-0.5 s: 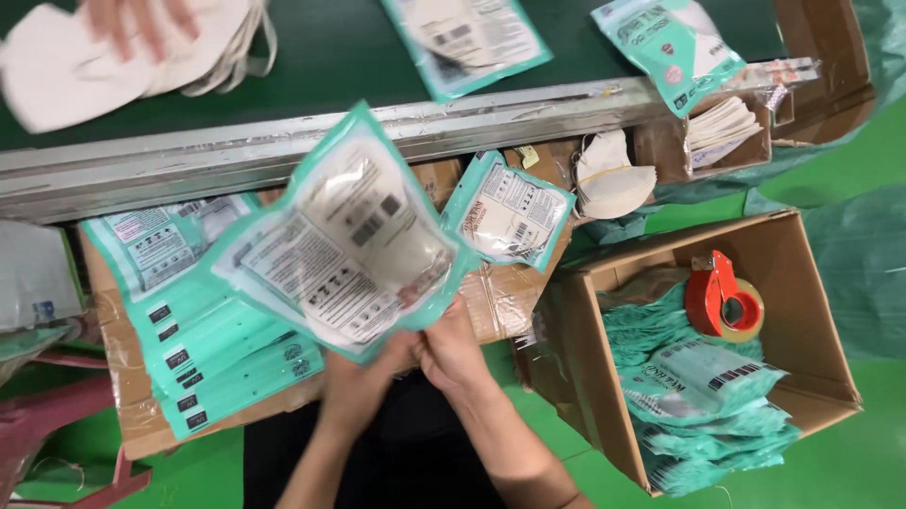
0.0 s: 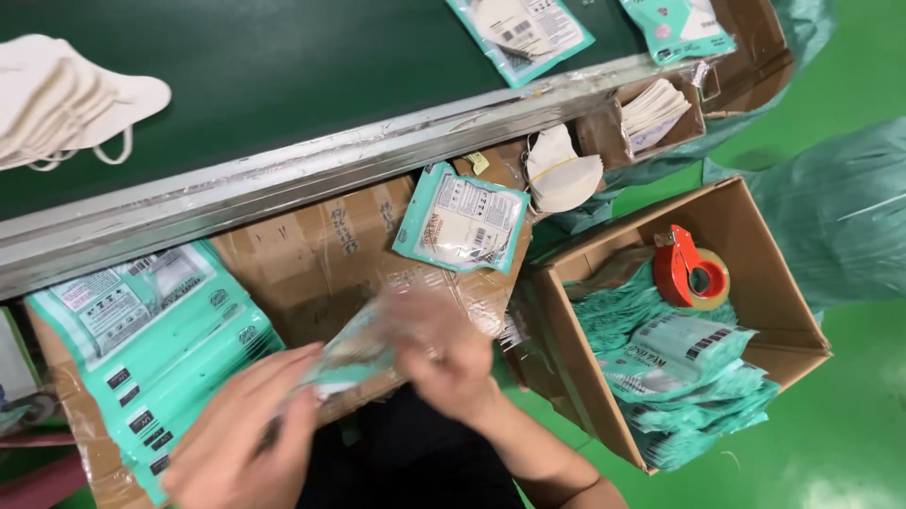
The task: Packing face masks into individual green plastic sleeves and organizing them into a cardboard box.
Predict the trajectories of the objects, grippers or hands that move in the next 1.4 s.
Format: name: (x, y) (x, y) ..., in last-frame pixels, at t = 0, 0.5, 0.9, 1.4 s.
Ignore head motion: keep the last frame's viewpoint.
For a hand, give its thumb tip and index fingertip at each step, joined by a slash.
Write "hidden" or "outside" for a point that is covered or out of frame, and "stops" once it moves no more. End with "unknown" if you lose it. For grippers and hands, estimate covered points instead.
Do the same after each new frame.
green plastic sleeve with white masks: (354, 353) (384, 361) (372, 353) (355, 353)
left hand: (339, 384)/(327, 353) (311, 351)/(307, 347) (326, 340)/(318, 340) (331, 350)/(315, 335)
right hand: (379, 352)/(380, 318) (436, 279)/(435, 284) (396, 316)/(400, 314) (380, 325)/(382, 318)

